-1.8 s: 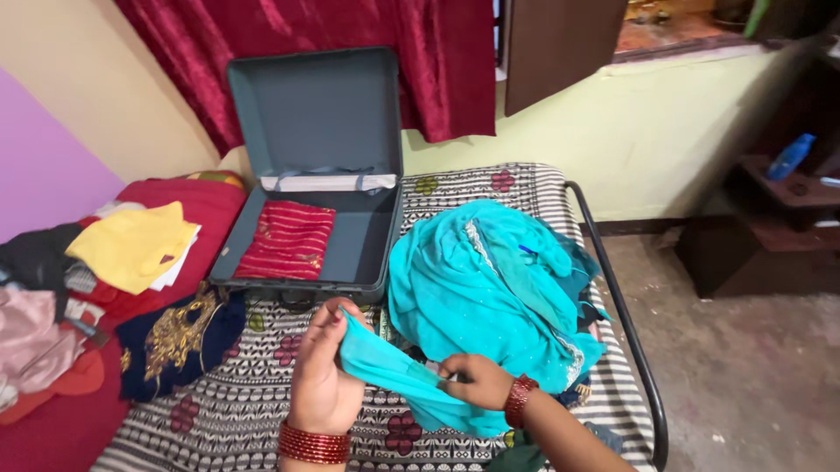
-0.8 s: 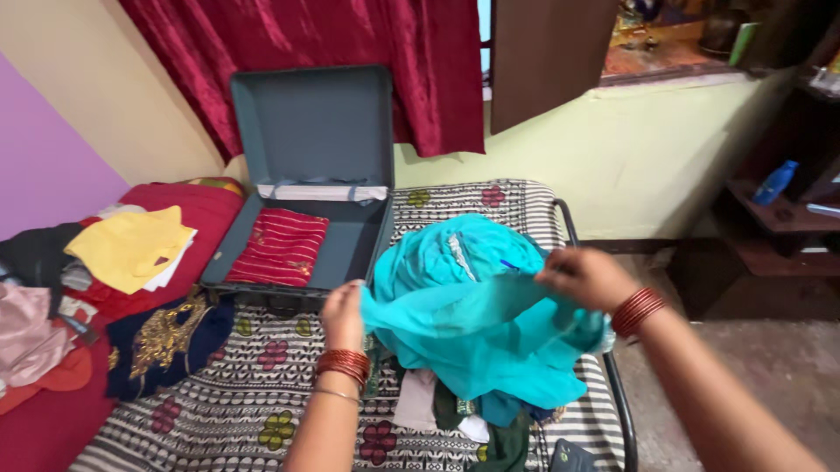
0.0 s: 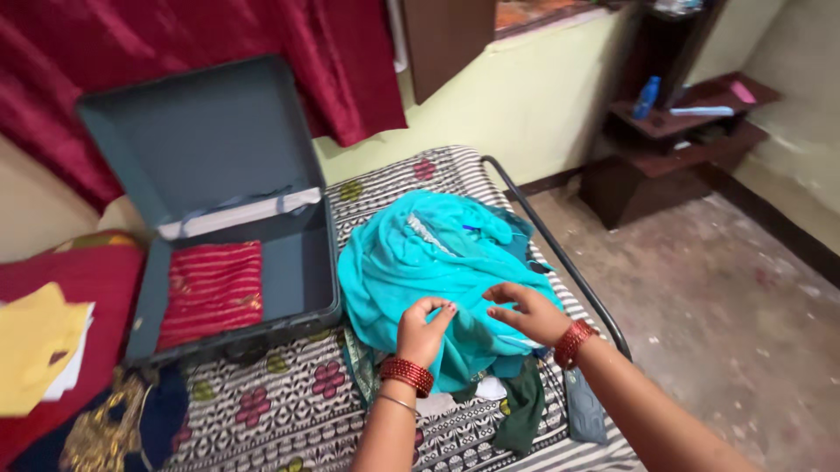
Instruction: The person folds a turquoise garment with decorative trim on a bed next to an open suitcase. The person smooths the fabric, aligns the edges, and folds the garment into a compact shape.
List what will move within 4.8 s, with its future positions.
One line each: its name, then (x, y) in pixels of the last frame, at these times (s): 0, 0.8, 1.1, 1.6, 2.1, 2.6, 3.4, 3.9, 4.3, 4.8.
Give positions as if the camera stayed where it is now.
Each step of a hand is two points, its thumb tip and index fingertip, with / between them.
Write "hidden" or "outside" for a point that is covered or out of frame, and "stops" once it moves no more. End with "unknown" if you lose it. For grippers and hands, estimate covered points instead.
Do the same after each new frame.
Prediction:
turquoise saree with decorative trim: (444, 282) (469, 260) (488, 269) (516, 276) (494, 276) (472, 285) (487, 293) (493, 296) (485, 296) (477, 302)
left hand: (453, 307)/(450, 308) (506, 339)/(497, 343) (538, 363)/(531, 363) (534, 325)/(534, 328) (504, 297)/(504, 297) (401, 294)/(405, 289) (398, 285)/(401, 284) (433, 297)/(435, 298) (457, 321)/(451, 320) (451, 319)/(450, 319)
right hand: (493, 314)/(489, 300) (574, 391)/(573, 384) (547, 371)/(541, 360) (581, 359)/(580, 349) (573, 353)/(573, 340) (549, 339)/(546, 328) (644, 247)/(632, 255) (662, 244)/(653, 253) (653, 240)/(644, 246) (626, 265)/(614, 273)

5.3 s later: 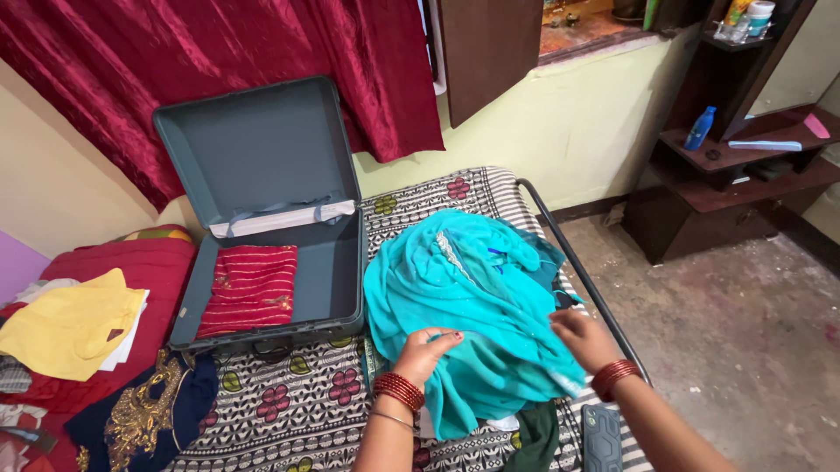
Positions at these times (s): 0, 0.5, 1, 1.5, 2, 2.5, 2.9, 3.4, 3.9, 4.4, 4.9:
turquoise saree with decorative trim: (470, 312) (465, 304) (464, 305) (467, 304) (467, 305) (466, 307) (466, 306) (468, 315) (464, 313) (447, 285) (458, 286)
left hand: (459, 336)/(460, 336) (464, 346)/(465, 345) (465, 343)/(469, 342) (463, 343)/(466, 341) (466, 346)/(470, 345) (472, 342)/(474, 344) (484, 346)/(485, 344) (437, 321)/(440, 317) (428, 305)/(434, 304) (454, 301)/(459, 301) (431, 270)/(438, 269)
right hand: (552, 325)/(550, 317) (487, 347)/(481, 343) (484, 348)/(477, 342) (498, 343)/(493, 344) (502, 340)/(499, 347) (517, 326)/(515, 335) (507, 322)/(502, 331) (575, 308)/(568, 314) (616, 323)/(650, 303) (471, 313)/(465, 294) (498, 319)/(500, 300)

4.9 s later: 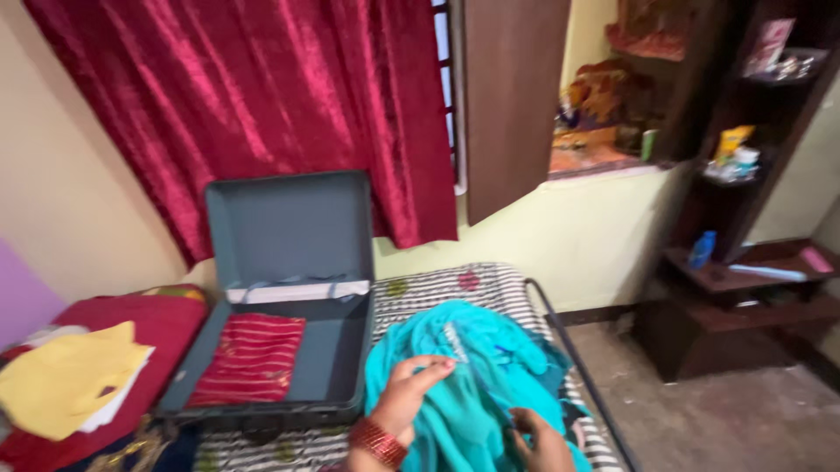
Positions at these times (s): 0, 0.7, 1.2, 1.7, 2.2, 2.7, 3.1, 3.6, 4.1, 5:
turquoise saree with decorative trim: (470, 387) (467, 403) (465, 405) (461, 428) (467, 420) (429, 415) (405, 423) (418, 421) (399, 410) (471, 403)
left hand: (448, 367)/(454, 366) (347, 368)/(353, 369) (451, 392)/(448, 372) (502, 404)/(493, 406) (476, 383)/(475, 391) (262, 331)/(283, 329) (281, 353)/(287, 353) (272, 382)/(282, 382) (112, 405)/(145, 396) (358, 337)/(378, 338)
right hand: (508, 428)/(511, 407) (579, 384)/(577, 392) (532, 376)/(539, 376) (509, 403)/(507, 401) (498, 419)/(500, 392) (537, 382)/(534, 379) (427, 406)/(424, 397) (356, 447)/(345, 435) (404, 465)/(404, 453) (806, 314)/(796, 316)

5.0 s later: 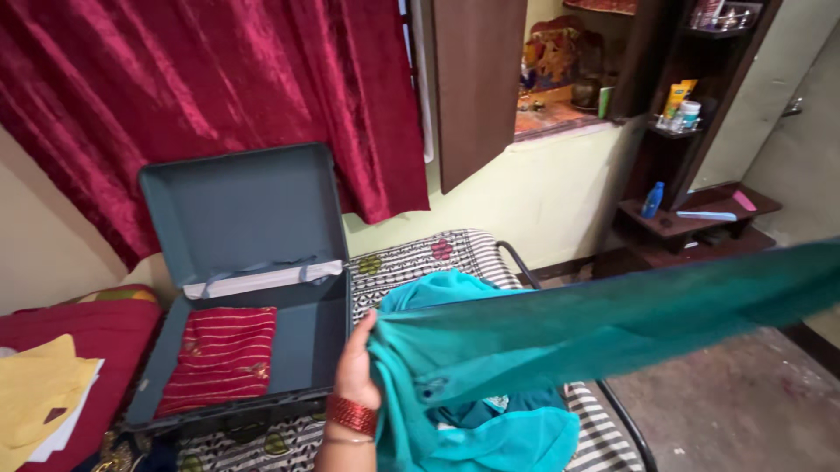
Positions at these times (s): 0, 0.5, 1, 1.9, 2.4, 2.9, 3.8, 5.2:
turquoise saree with decorative trim: (492, 364) (509, 365) (467, 349) (465, 374) (449, 374) (426, 369) (412, 384) (471, 375)
left hand: (370, 314)/(390, 313) (408, 336)/(415, 337) (466, 367)/(481, 383) (370, 356)/(372, 376) (332, 365)/(336, 383) (304, 363)/(312, 374) (190, 396)/(222, 381) (258, 344)/(269, 353)
right hand: (787, 248)/(776, 251) (664, 309)/(663, 311) (489, 393)/(482, 382) (465, 416)/(467, 409) (458, 380)/(466, 359) (413, 393)/(420, 377) (524, 325)/(521, 324) (584, 260)/(579, 257)

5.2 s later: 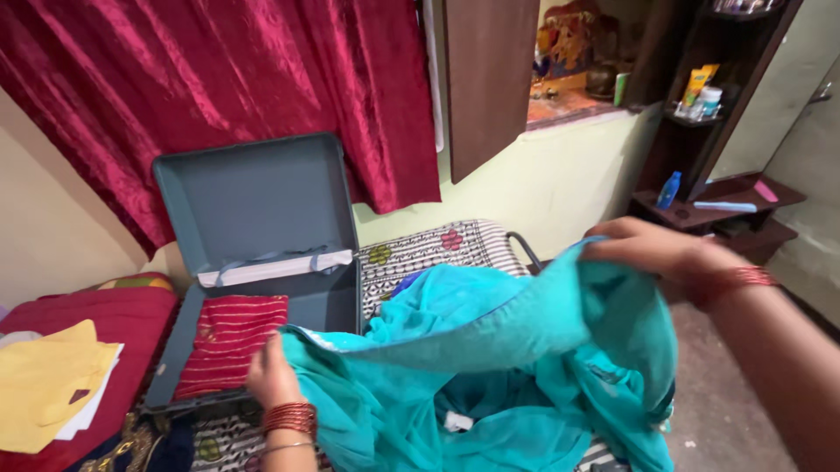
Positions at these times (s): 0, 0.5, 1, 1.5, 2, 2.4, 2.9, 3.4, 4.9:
turquoise saree with decorative trim: (479, 367) (483, 377) (484, 385) (510, 383) (515, 385) (495, 379) (455, 384) (427, 355) (490, 370)
left hand: (270, 332)/(281, 341) (409, 329)/(410, 341) (477, 344)/(477, 350) (492, 321)/(487, 334) (474, 301)/(474, 316) (347, 295)/(355, 291) (225, 363)/(239, 357) (192, 377)/(209, 369) (440, 306)/(421, 312)
right hand: (597, 255)/(591, 252) (434, 363)/(443, 350) (470, 344)/(471, 330) (539, 354)/(530, 343) (573, 393)/(572, 375) (579, 391)/(578, 386) (553, 274)/(550, 280) (530, 228)/(522, 238) (554, 282)/(558, 293)

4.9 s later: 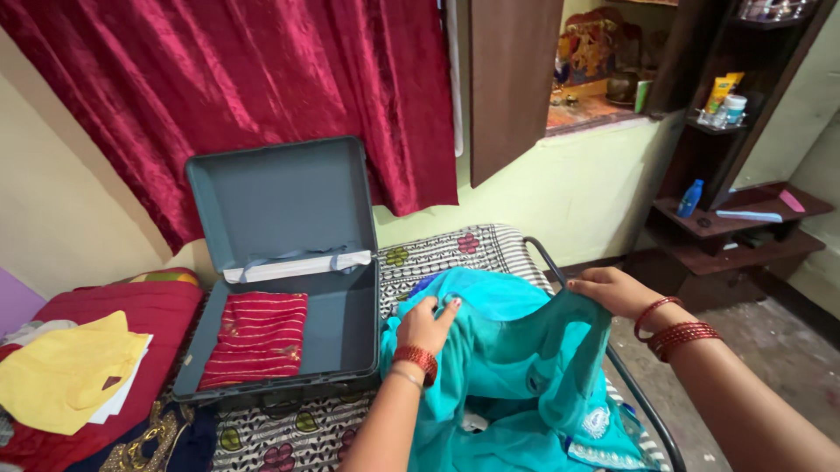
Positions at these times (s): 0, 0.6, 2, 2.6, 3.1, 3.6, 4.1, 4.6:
left hand: (456, 305)/(437, 310) (502, 373)/(496, 349) (517, 302)/(518, 306) (455, 292)/(458, 293) (421, 325)/(415, 320) (511, 349)/(516, 342) (517, 344)/(516, 346) (480, 301)/(483, 303)
right hand: (572, 284)/(576, 295) (520, 357)/(518, 358) (546, 399)/(546, 377) (547, 396)/(549, 390) (557, 331)/(554, 333) (525, 335)/(519, 340) (536, 346)/(532, 355) (554, 352)/(552, 364)

